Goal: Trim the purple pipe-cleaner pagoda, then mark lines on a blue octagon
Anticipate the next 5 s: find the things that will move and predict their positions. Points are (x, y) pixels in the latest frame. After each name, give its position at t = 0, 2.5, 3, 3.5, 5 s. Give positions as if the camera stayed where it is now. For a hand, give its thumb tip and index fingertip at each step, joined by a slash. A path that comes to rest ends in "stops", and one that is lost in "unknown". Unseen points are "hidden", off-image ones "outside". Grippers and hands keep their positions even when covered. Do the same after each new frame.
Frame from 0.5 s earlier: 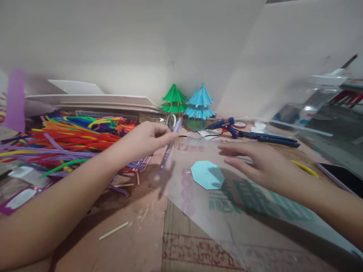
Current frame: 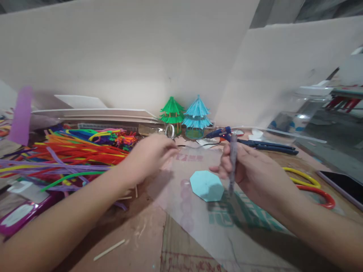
purple mechanical pencil: (233, 162) (231, 195) (232, 187) (238, 195) (247, 199)
clear triangular ruler: hidden (193, 164) (206, 185) (210, 196) (216, 206)
light blue paper octagon: (206, 186) (205, 179) (208, 183) (212, 188) (215, 192)
left hand: (173, 151)/(173, 152) (176, 154)/(178, 158) (189, 178)/(203, 177) (204, 195)/(206, 186) (213, 222)/(215, 188)
right hand: (230, 140)/(224, 154) (225, 229)/(221, 209) (222, 208)/(220, 195) (228, 214)/(225, 202) (233, 202)/(232, 206)

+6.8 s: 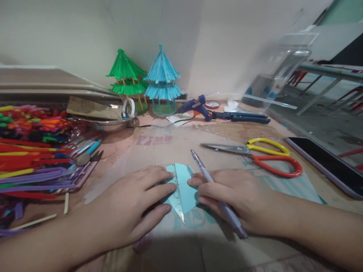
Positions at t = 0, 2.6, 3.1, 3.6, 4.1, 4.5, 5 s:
purple mechanical pencil: (217, 193) (210, 185) (211, 188) (212, 192) (215, 191) (218, 193) (217, 193)
clear triangular ruler: (172, 193) (165, 190) (165, 190) (168, 190) stops
right hand: (201, 201)/(198, 201) (201, 191)/(191, 201) (199, 195)/(181, 201) (197, 197)/(187, 201) (200, 196)/(193, 195) (201, 196)/(197, 199) unknown

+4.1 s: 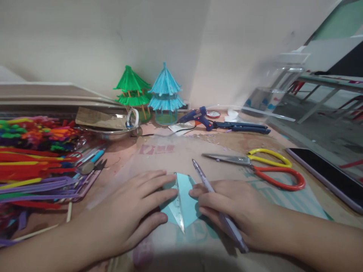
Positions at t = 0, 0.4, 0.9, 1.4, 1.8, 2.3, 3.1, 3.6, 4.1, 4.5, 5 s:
purple mechanical pencil: (218, 204) (220, 206) (220, 206) (220, 206) (220, 206) (221, 206) (223, 209) (223, 207) (212, 177) (204, 156) (208, 153)
left hand: (163, 212)/(177, 197) (164, 219)/(180, 202) (164, 219)/(180, 203) (157, 221)/(183, 198) (155, 222)/(182, 199) (158, 222)/(183, 199) (159, 222)/(183, 200) (166, 221)/(182, 203) (168, 219)/(181, 205) (164, 216)/(182, 203) (161, 219)/(182, 201)

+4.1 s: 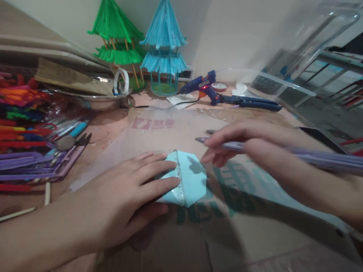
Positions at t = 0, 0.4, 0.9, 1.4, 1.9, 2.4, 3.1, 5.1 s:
purple mechanical pencil: (220, 154) (212, 129) (217, 125) (216, 125) (216, 125) (215, 125) (214, 121) (243, 85)
left hand: (166, 200)/(180, 184) (161, 197)/(181, 182) (157, 199)/(182, 180) stops

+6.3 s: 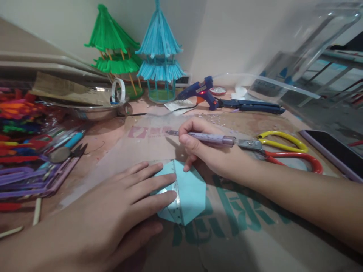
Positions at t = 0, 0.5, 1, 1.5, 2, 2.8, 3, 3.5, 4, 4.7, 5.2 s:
purple mechanical pencil: (201, 137) (201, 137) (201, 137) (200, 137) (200, 138) (200, 137) (203, 136) (221, 135) (218, 136) (216, 137) (214, 131)
right hand: (171, 140)/(184, 141) (171, 137)/(183, 141) (171, 139)/(182, 141) (172, 138)/(182, 142) (170, 140)/(181, 143) (170, 138)/(179, 142) (179, 134)/(172, 139) (173, 147)/(193, 148) (174, 148)/(191, 149) (174, 150)/(190, 150) (169, 142)/(188, 143)

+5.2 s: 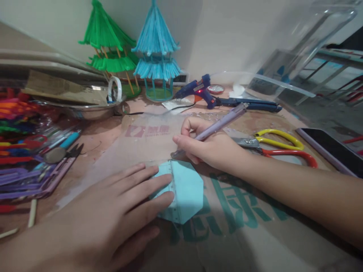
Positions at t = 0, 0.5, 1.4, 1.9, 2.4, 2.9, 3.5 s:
purple mechanical pencil: (211, 131) (282, 173) (209, 205) (207, 208) (206, 210) (205, 212) (221, 231)
clear triangular ruler: (166, 193) (152, 208) (159, 229) (155, 224) (162, 228) (165, 220) (161, 220)
light blue paper octagon: (177, 190) (177, 190) (157, 194) hidden hidden hidden hidden
left hand: (152, 217)/(174, 199) (152, 219)/(164, 185) (151, 220)/(165, 196) (146, 213)/(160, 197) (157, 230)/(162, 203) (158, 203)/(161, 186) (157, 209)/(161, 195)
right hand: (166, 142)/(185, 143) (199, 183)/(215, 184) (176, 213)/(179, 192) unknown

